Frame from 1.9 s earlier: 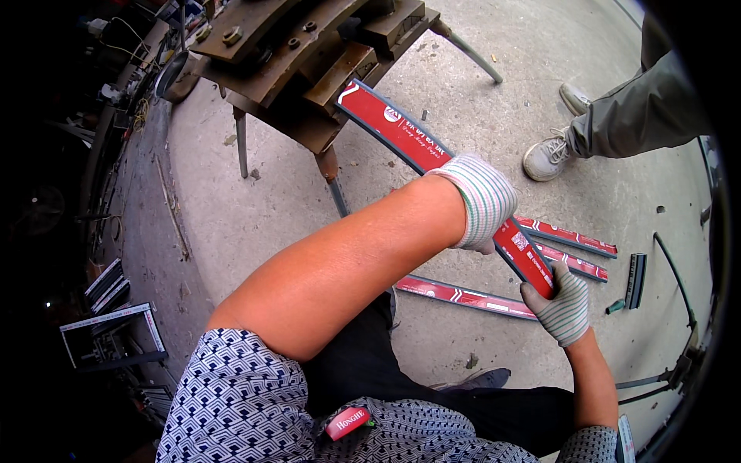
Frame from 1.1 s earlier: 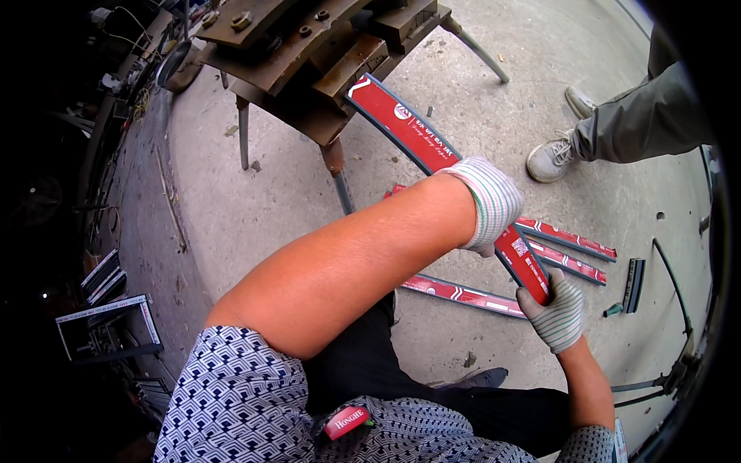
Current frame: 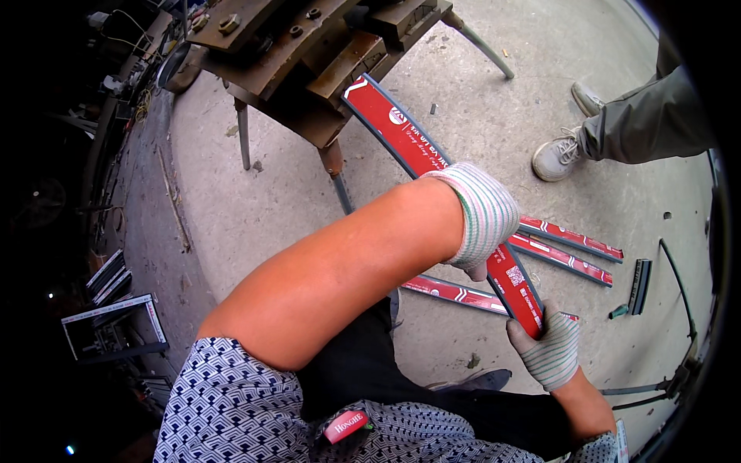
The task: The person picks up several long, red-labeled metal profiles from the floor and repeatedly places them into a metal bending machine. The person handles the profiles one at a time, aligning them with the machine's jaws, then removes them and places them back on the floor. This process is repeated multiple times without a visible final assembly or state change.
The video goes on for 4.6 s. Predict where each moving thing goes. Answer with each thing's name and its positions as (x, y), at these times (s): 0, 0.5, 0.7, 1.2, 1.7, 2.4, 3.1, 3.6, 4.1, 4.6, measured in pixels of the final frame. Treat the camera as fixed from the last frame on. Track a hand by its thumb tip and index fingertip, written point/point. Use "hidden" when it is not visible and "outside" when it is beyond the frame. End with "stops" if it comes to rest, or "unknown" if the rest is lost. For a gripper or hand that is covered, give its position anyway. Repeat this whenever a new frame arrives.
long red-labeled metal profile: (461, 191) (464, 188) (467, 181) (487, 175) (494, 178) (506, 160) (511, 150) (500, 167) (482, 162) (484, 164)
left hand: (474, 274)/(474, 239) (479, 276)/(473, 240) (491, 265)/(481, 229) (511, 234)/(510, 200) (511, 222)/(516, 199) (521, 197)/(530, 174) (514, 178)/(531, 151) (434, 181)/(436, 192) (409, 103)/(429, 131) (417, 118)/(435, 123)
right hand: (512, 327)/(532, 313) (517, 328)/(538, 315) (531, 315)/(555, 305) (561, 290)/(579, 271) (569, 295)/(591, 271) (594, 273)/(610, 256) (599, 255)/(616, 247) (575, 288)/(593, 269) (571, 298)/(589, 286) (564, 303)/(587, 293)

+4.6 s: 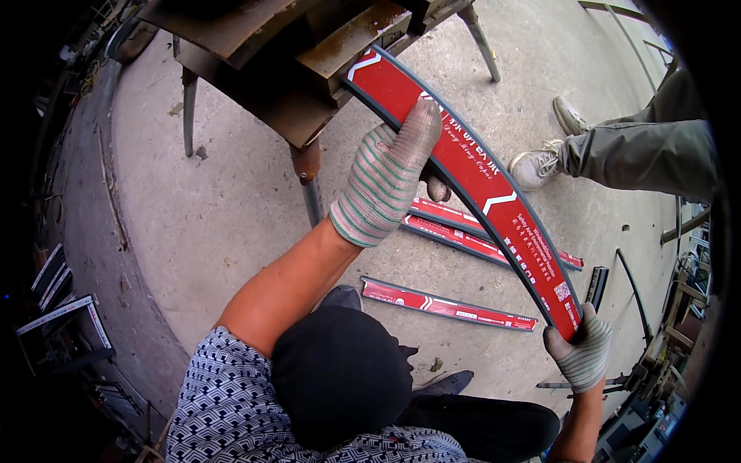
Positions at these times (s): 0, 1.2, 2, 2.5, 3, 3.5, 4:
long red-labeled metal profile: (489, 185) (478, 190) (485, 187) (474, 184) stops
left hand: (427, 123)/(440, 129) (419, 129)/(428, 122) (417, 100)/(433, 142) (473, 160)/(467, 183) (488, 178)/(486, 185) (491, 156)/(483, 191) (478, 151)/(472, 182)
right hand: (546, 328)/(567, 318) (532, 337)/(555, 327) (544, 318)/(570, 307) (537, 300)/(563, 287) (532, 295)/(554, 280) (541, 302)/(567, 280) (557, 312)/(573, 305)

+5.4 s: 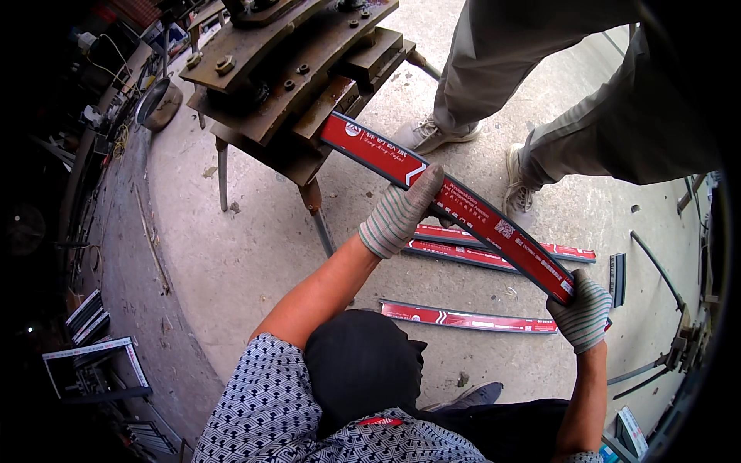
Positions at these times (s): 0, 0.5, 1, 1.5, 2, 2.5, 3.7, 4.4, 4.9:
left hand: (439, 167)/(445, 194) (437, 167)/(447, 193) (442, 170)/(448, 195) (438, 171)/(445, 190) (439, 169)/(446, 190) (444, 170)/(450, 192) (427, 167)/(434, 185) (429, 173)/(441, 171) (416, 160)/(421, 172)

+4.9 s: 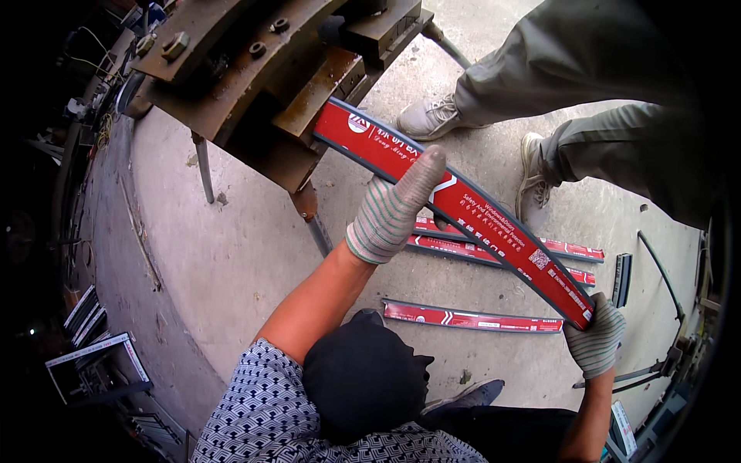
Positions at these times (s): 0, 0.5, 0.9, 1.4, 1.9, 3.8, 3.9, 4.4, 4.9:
left hand: (439, 163)/(442, 174) (433, 157)/(444, 156) (428, 169)/(425, 127) (435, 158)/(438, 154) (416, 139)/(430, 168) (420, 143)/(428, 166) stops

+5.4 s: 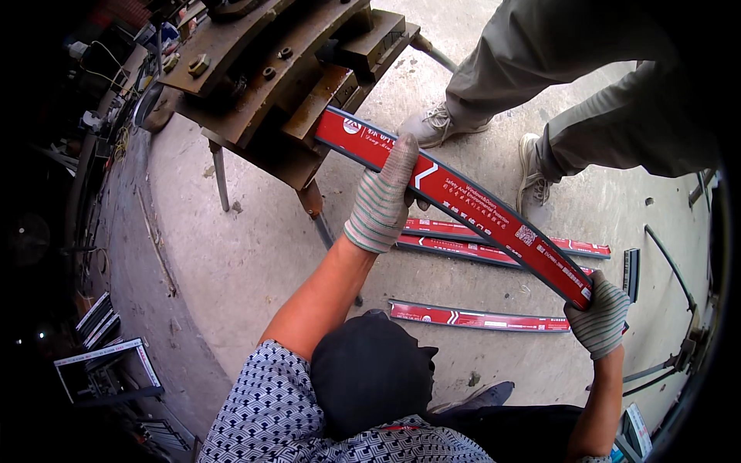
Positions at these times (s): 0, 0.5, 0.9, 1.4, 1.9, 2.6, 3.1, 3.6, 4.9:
long red-labeled metal profile: (449, 191) (462, 193) (502, 243) (487, 252) (457, 242) (470, 277) (466, 282) (455, 279) (459, 303)
left hand: (409, 139)/(419, 163) (425, 145)/(434, 164) (491, 216)/(495, 242) (426, 251)/(429, 265) (409, 260)/(412, 273) (401, 275)/(405, 287) (384, 295)/(388, 305) (384, 319)/(381, 327) (429, 341)/(421, 329)
right hand: (573, 300)/(587, 288) (580, 300)/(591, 287) (590, 339)/(600, 329) (570, 333)/(578, 321) (548, 328)/(560, 312) (562, 342)/(571, 330) (556, 333)/(563, 321) (544, 317)/(548, 296) (552, 357)/(565, 345)

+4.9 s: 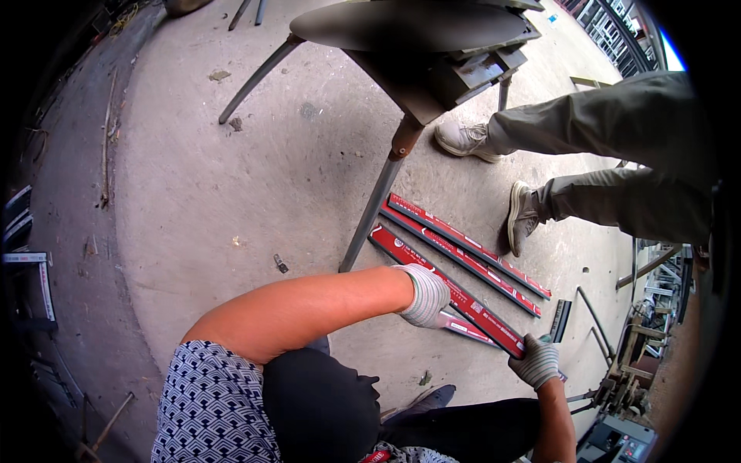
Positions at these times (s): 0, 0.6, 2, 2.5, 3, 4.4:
long red-labeled metal profile: (452, 294) (457, 292) (458, 304) (462, 303) (470, 307) (451, 294)
left hand: (440, 320)/(422, 310) (438, 328)/(417, 319) (395, 212)/(377, 209) (394, 215)/(380, 210) (396, 215)/(380, 211) (384, 251)/(354, 250)
right hand: (516, 357)/(527, 349) (529, 359)/(541, 349) (540, 370)/(558, 359) (545, 367)/(562, 356) (545, 372)/(563, 356) (525, 353)/(534, 345)

